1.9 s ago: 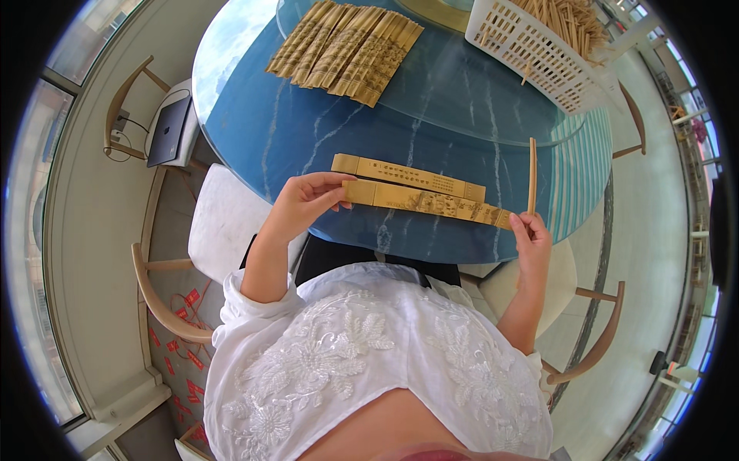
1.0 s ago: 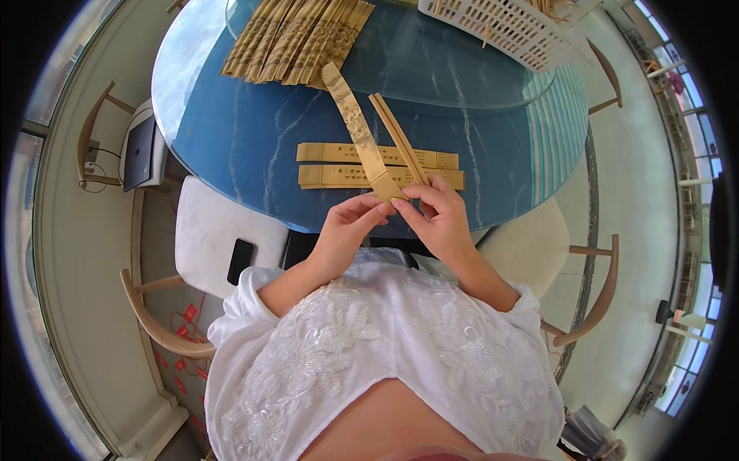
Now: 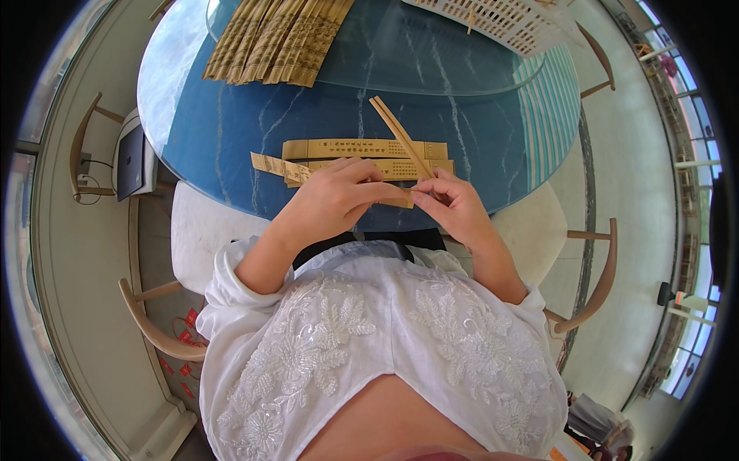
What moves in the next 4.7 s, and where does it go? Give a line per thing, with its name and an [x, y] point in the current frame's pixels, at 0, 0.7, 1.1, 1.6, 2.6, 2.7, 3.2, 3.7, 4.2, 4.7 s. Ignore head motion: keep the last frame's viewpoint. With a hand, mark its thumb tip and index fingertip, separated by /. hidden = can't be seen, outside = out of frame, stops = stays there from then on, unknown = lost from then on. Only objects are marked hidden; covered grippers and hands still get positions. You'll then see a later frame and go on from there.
printed tan paper chopstick sleeve: [328, 181] [326, 171] [321, 169] [308, 172] [317, 179] [319, 178] [315, 185] [309, 185] [317, 190] [358, 180]
pair of wooden chopsticks: [421, 167] [424, 171] [433, 159] [466, 199] [456, 192] [457, 192] [443, 189] [437, 164] [430, 167] [437, 164]
left hand: [380, 201]/[395, 194] [391, 199]/[399, 190] [392, 189]/[393, 184] [384, 173]/[381, 168] [385, 187]/[388, 171] [365, 186]/[365, 169] [358, 191]/[359, 182] [346, 182]/[348, 177] [355, 185]/[356, 180] [299, 182]/[306, 179]
right hand: [411, 200]/[409, 193] [410, 196]/[405, 190] [422, 181]/[416, 157] [466, 207]/[454, 181] [438, 200]/[423, 179] [439, 200]/[426, 178] [451, 191]/[440, 170] [516, 155]/[512, 146] [505, 154]/[498, 142] [515, 148]/[506, 140]

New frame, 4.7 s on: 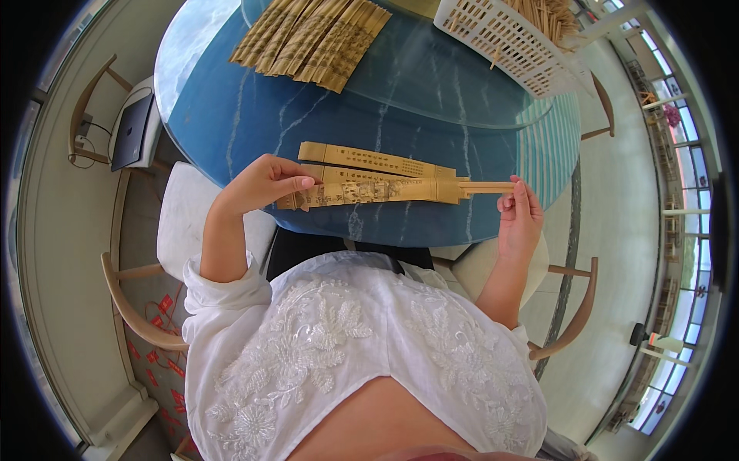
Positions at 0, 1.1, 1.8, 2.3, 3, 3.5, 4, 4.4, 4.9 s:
printed tan paper chopstick sleeve: [369, 191] [369, 200] [393, 200] [395, 195] [393, 213] [404, 203] [400, 193] [395, 188] [410, 188]
pair of wooden chopsticks: [445, 188] [420, 192] [424, 183] [423, 179] [457, 194] hidden hidden hidden hidden
left hand: [313, 184]/[318, 183] [330, 210]/[332, 208] [362, 225]/[364, 223] [359, 214]/[362, 215] [361, 245]/[368, 238] [353, 238]/[360, 242] [344, 232]/[352, 230] [328, 236]/[338, 234] [333, 244]/[341, 242]
right hand: [519, 183]/[512, 174] [497, 176]/[490, 166] [495, 140]/[492, 127] [491, 140]/[489, 127] [519, 163]/[511, 152] [492, 156]/[486, 144] [486, 147]/[487, 131] [463, 149]/[475, 133] [454, 151]/[467, 133]

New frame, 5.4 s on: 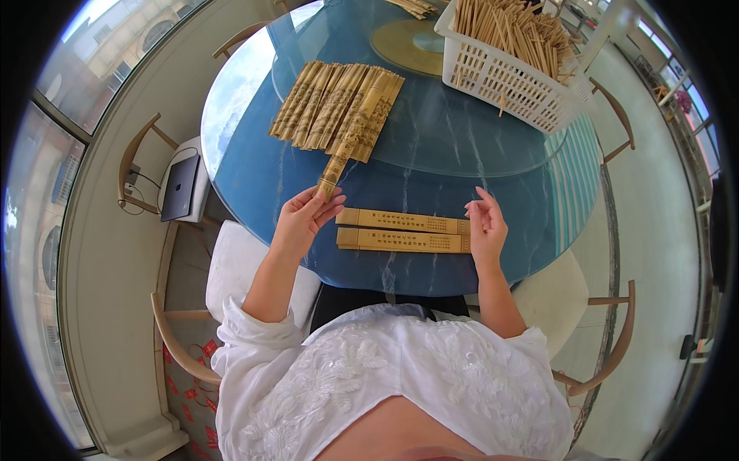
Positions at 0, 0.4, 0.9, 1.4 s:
printed tan paper chopstick sleeve: [351, 136] [343, 115] [342, 123] [342, 123]
left hand: [319, 190]/[331, 185] [321, 144]/[332, 155] [245, 298]/[226, 281] [282, 324]/[263, 306]
right hand: [471, 206]/[476, 189] [471, 208]/[467, 196] [484, 219]/[483, 207] [491, 237]/[492, 223]

